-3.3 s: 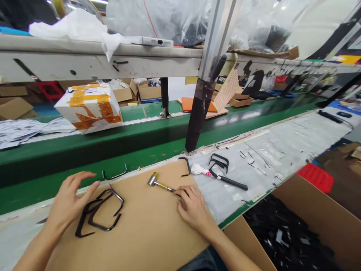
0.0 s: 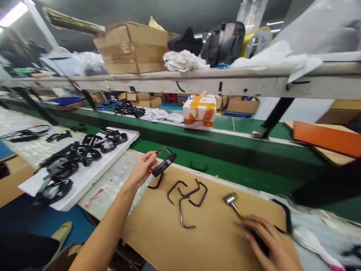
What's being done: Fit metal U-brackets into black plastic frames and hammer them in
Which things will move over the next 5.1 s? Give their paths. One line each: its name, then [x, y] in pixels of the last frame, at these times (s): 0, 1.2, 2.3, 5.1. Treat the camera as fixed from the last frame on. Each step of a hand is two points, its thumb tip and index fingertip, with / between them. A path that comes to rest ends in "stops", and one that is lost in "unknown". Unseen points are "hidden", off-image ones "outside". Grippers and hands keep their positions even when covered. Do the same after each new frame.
yellow-tipped hammer with black grip: [248, 224] [260, 234] stops
black plastic frame: [164, 162] [204, 173] [218, 191] [263, 222]
black metal U-bracket: [197, 169] [231, 167] [213, 189] [234, 207]
left hand: [157, 154]/[160, 155] [201, 169]/[203, 170] [217, 182]/[218, 184] [241, 225]/[234, 232]
right hand: [249, 236]/[242, 226] [231, 174]/[231, 176] [224, 218]/[209, 197] [248, 239]/[271, 195]

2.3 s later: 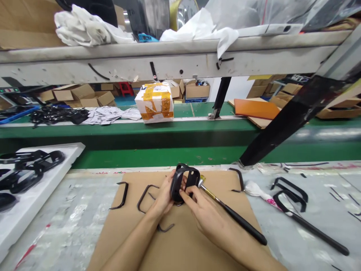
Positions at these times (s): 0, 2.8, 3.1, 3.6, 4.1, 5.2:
yellow-tipped hammer with black grip: [230, 212] [230, 212] [230, 212] [230, 212] [248, 206] [231, 226]
black plastic frame: [185, 183] [221, 199] [210, 212] [206, 206] [206, 200] [198, 197]
black metal U-bracket: [182, 181] [201, 191] [192, 195] [190, 196] [197, 200] [185, 200]
left hand: [181, 176]/[183, 175] [208, 207]/[204, 215] [204, 209]/[206, 213] [188, 188]/[183, 206] [201, 192]/[191, 205] [197, 186]/[191, 202]
right hand: [195, 205]/[178, 192] [213, 221]/[224, 172] [211, 239]/[212, 179] [213, 232]/[216, 186] [257, 219]/[253, 231] [236, 247]/[235, 240]

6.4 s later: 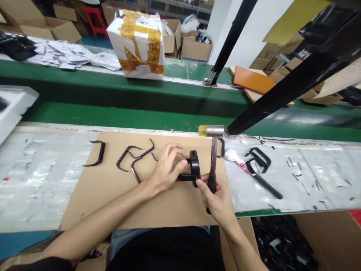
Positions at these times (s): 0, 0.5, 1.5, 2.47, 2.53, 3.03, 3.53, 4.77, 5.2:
yellow-tipped hammer with black grip: [213, 167] [213, 173] [207, 190] [211, 164] [212, 163] [214, 170] stops
black plastic frame: [195, 168] [186, 162] [189, 162] [170, 166] [173, 166] [214, 215] outside [204, 259] [222, 228]
black metal U-bracket: [183, 175] [179, 161] [180, 163] [186, 182] [187, 183] [192, 200] hidden [185, 255] [184, 226]
left hand: [187, 159]/[186, 159] [182, 154]/[171, 166] [184, 155]/[178, 167] [157, 125]/[150, 155] [159, 126]/[152, 156] [193, 193]/[191, 213] [181, 262]/outside [176, 251]/outside [182, 210]/[187, 215]
right hand: [198, 178]/[200, 182] [215, 188]/[208, 181] [209, 199]/[205, 195] [213, 173]/[206, 170] [214, 173]/[207, 168] [229, 259]/[205, 171] outside/[183, 268] unknown

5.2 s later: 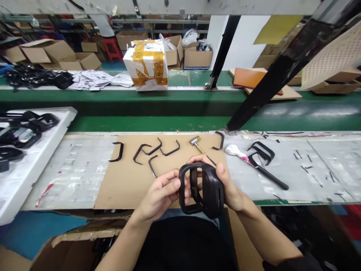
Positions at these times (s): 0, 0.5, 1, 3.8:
black plastic frame: [210, 190] [205, 172] [163, 163] [115, 159]
black metal U-bracket: [182, 190] [182, 169] hidden [102, 138]
left hand: [181, 180]/[185, 185] [183, 184]/[180, 165] [171, 158]/[175, 155] [111, 147]/[114, 143]
right hand: [218, 161]/[191, 166] [212, 150]/[194, 151] [184, 172]/[182, 156] [181, 147]/[176, 147]

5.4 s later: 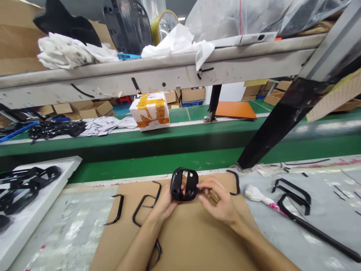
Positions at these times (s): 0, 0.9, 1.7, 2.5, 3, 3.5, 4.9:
black plastic frame: [184, 184] [192, 198] [189, 203] [189, 206] [188, 207] [192, 199] [190, 202]
left hand: [182, 181]/[185, 180] [185, 178]/[187, 187] [182, 177]/[179, 193] [182, 182]/[181, 191] [180, 179]/[183, 190] unknown
right hand: [200, 196]/[196, 187] [192, 214]/[193, 176] [190, 220]/[189, 181] [192, 221]/[192, 178] [193, 219]/[190, 180] [192, 217]/[192, 176] [191, 221]/[191, 177]

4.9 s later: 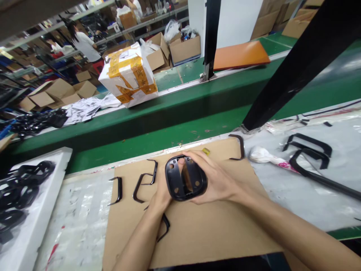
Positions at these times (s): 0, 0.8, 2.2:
black plastic frame: [186, 178] [199, 162] [200, 174]
right hand: [189, 194]/[183, 151] [200, 182]/[191, 140] [202, 195]/[185, 152]

